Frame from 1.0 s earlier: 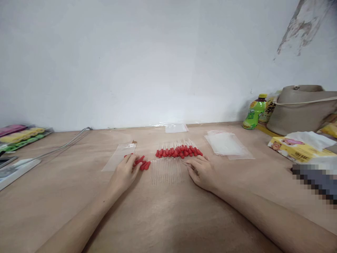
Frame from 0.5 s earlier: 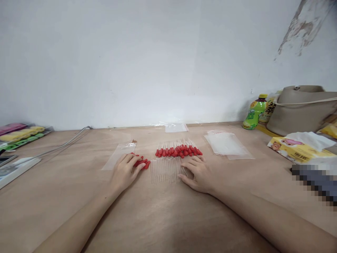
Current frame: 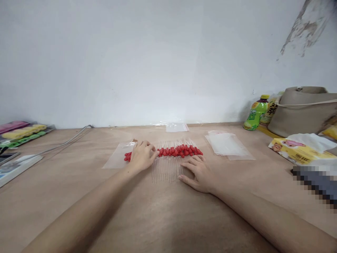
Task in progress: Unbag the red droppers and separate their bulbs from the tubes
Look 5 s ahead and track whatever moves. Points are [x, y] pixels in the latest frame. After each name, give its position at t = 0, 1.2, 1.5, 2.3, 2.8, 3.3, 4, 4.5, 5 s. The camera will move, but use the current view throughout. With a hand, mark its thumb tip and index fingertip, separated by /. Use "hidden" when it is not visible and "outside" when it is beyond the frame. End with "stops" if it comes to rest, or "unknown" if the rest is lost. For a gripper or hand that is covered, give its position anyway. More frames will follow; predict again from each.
red dropper bulb: hidden [166, 173] [166, 175] [168, 179] [170, 182] [156, 176] [137, 153] [131, 154] hidden
clear dropper tube: hidden [177, 173] [177, 174] [175, 179] [176, 182] [184, 172] [191, 159] [190, 161] hidden
left hand: [158, 151]/[154, 152] [159, 177]/[161, 178] [165, 179]/[167, 168] [171, 182]/[176, 178] [169, 184]/[174, 182] [156, 175]/[160, 174] [141, 154]/[140, 153] [137, 152]/[135, 153] [132, 150]/[132, 154]
right hand: [181, 178]/[181, 167] [182, 179]/[177, 169] [182, 177]/[177, 173] [180, 182]/[173, 179] [183, 184]/[178, 182] [191, 175]/[185, 172] [195, 162]/[190, 159] [195, 162]/[191, 162] [190, 165]/[186, 165]

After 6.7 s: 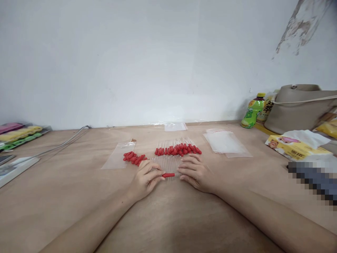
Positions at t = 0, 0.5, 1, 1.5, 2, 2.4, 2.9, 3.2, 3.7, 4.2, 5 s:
red dropper bulb: [168, 175] [170, 177] [173, 179] [171, 182] [154, 168] [131, 148] [129, 151] [128, 153] hidden hidden hidden
clear dropper tube: [178, 175] [176, 177] [177, 179] [178, 182] [186, 164] [189, 157] [187, 161] hidden hidden hidden hidden
red dropper bulb: [156, 152] [156, 152] [156, 152] [156, 152] [156, 152] [156, 152] [156, 152] [156, 152] [156, 152] [159, 145] [166, 175]
clear dropper tube: hidden hidden hidden hidden hidden hidden hidden hidden hidden [163, 139] [176, 175]
left hand: [162, 177]/[165, 174] [172, 179]/[176, 173] [173, 181]/[176, 180] [171, 184]/[174, 185] [154, 170]/[157, 169] [134, 150]/[132, 147] [133, 149]/[132, 152] [135, 151]/[134, 153] [157, 153]/[154, 152] [160, 146]/[156, 149] [169, 180]/[171, 167]
right hand: [182, 177]/[177, 173] [179, 180]/[175, 175] [180, 182]/[176, 181] [183, 184]/[180, 181] [192, 168]/[188, 167] [195, 162]/[190, 159] [193, 163]/[190, 164] [188, 165]/[186, 163] [184, 172]/[182, 162] [190, 161]/[187, 155] [181, 176]/[177, 173]

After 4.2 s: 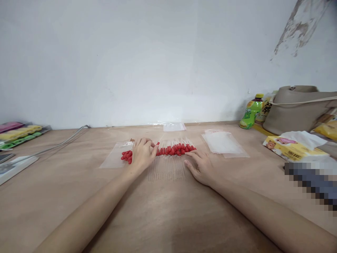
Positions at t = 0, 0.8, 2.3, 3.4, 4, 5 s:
red dropper bulb: [157, 145] [163, 175] [157, 176] [128, 157] hidden hidden
clear dropper tube: [161, 139] [173, 175] [184, 162] [184, 164] hidden hidden
left hand: [157, 146]/[154, 149] [165, 179]/[168, 167] [156, 177]/[160, 173] [137, 155]/[136, 154] [140, 152]/[140, 152] [149, 159]/[150, 158]
right hand: [187, 161]/[184, 155] [178, 176]/[174, 173] [191, 166]/[186, 162] [186, 166]/[186, 165] [182, 172]/[183, 166] [188, 162]/[187, 150]

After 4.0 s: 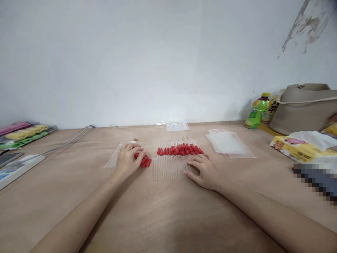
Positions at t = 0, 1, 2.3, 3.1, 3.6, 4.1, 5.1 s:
red dropper bulb: [159, 151] [156, 157] [171, 174] [173, 179] [172, 181] [160, 175] [130, 154]
clear dropper tube: hidden [171, 152] [177, 174] [177, 179] [179, 181] [188, 166] [191, 163]
left hand: [144, 151]/[144, 152] [153, 159]/[154, 158] [171, 177]/[175, 170] [172, 180]/[176, 179] [171, 181]/[175, 181] [162, 176]/[166, 175] [132, 147]/[130, 146]
right hand: [186, 172]/[187, 166] [192, 163]/[192, 150] [181, 176]/[177, 173] [182, 181]/[177, 181] [186, 182]/[180, 178] [195, 169]/[188, 165] [194, 165]/[191, 164]

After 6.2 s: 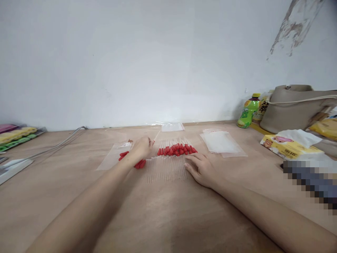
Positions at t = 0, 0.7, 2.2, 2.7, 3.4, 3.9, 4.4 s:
red dropper bulb: [160, 160] [163, 174] hidden hidden [120, 146] [116, 151] hidden
clear dropper tube: [157, 136] [172, 174] [172, 180] [173, 182] [189, 155] [192, 158] [188, 162]
left hand: [153, 142]/[151, 148] [162, 177]/[162, 176] [167, 182]/[172, 179] [165, 184]/[171, 182] [122, 152]/[125, 147] [121, 150]/[120, 151] [128, 144]/[128, 143]
right hand: [187, 164]/[184, 159] [179, 177]/[174, 170] [177, 183]/[174, 182] [180, 185]/[175, 181] [194, 160]/[191, 158] [196, 159]/[196, 160] [191, 164]/[188, 162]

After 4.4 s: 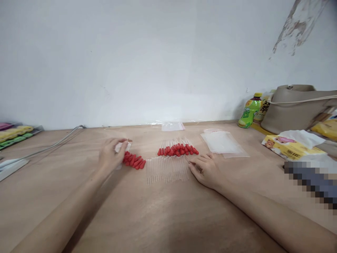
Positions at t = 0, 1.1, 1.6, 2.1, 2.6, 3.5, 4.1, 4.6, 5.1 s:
red dropper bulb: [160, 152] [158, 155] [168, 177] [171, 179] [171, 181] [170, 185] [120, 143] [116, 153] [117, 154]
clear dropper tube: hidden [170, 147] [180, 175] [177, 179] [177, 182] [178, 185] [190, 159] [188, 163] hidden
left hand: [128, 144]/[128, 143] [157, 159]/[157, 159] [162, 182]/[161, 183] [172, 183]/[177, 177] [172, 186]/[177, 182] [166, 185]/[172, 184] [121, 146]/[122, 140] [119, 149]/[118, 149] [112, 147]/[113, 147]
right hand: [192, 164]/[189, 163] [189, 169]/[186, 161] [185, 179]/[180, 170] [182, 180]/[179, 179] [181, 186]/[175, 182] [189, 185]/[183, 182] [195, 163]/[189, 158] [190, 166]/[188, 163] [187, 172]/[186, 164]

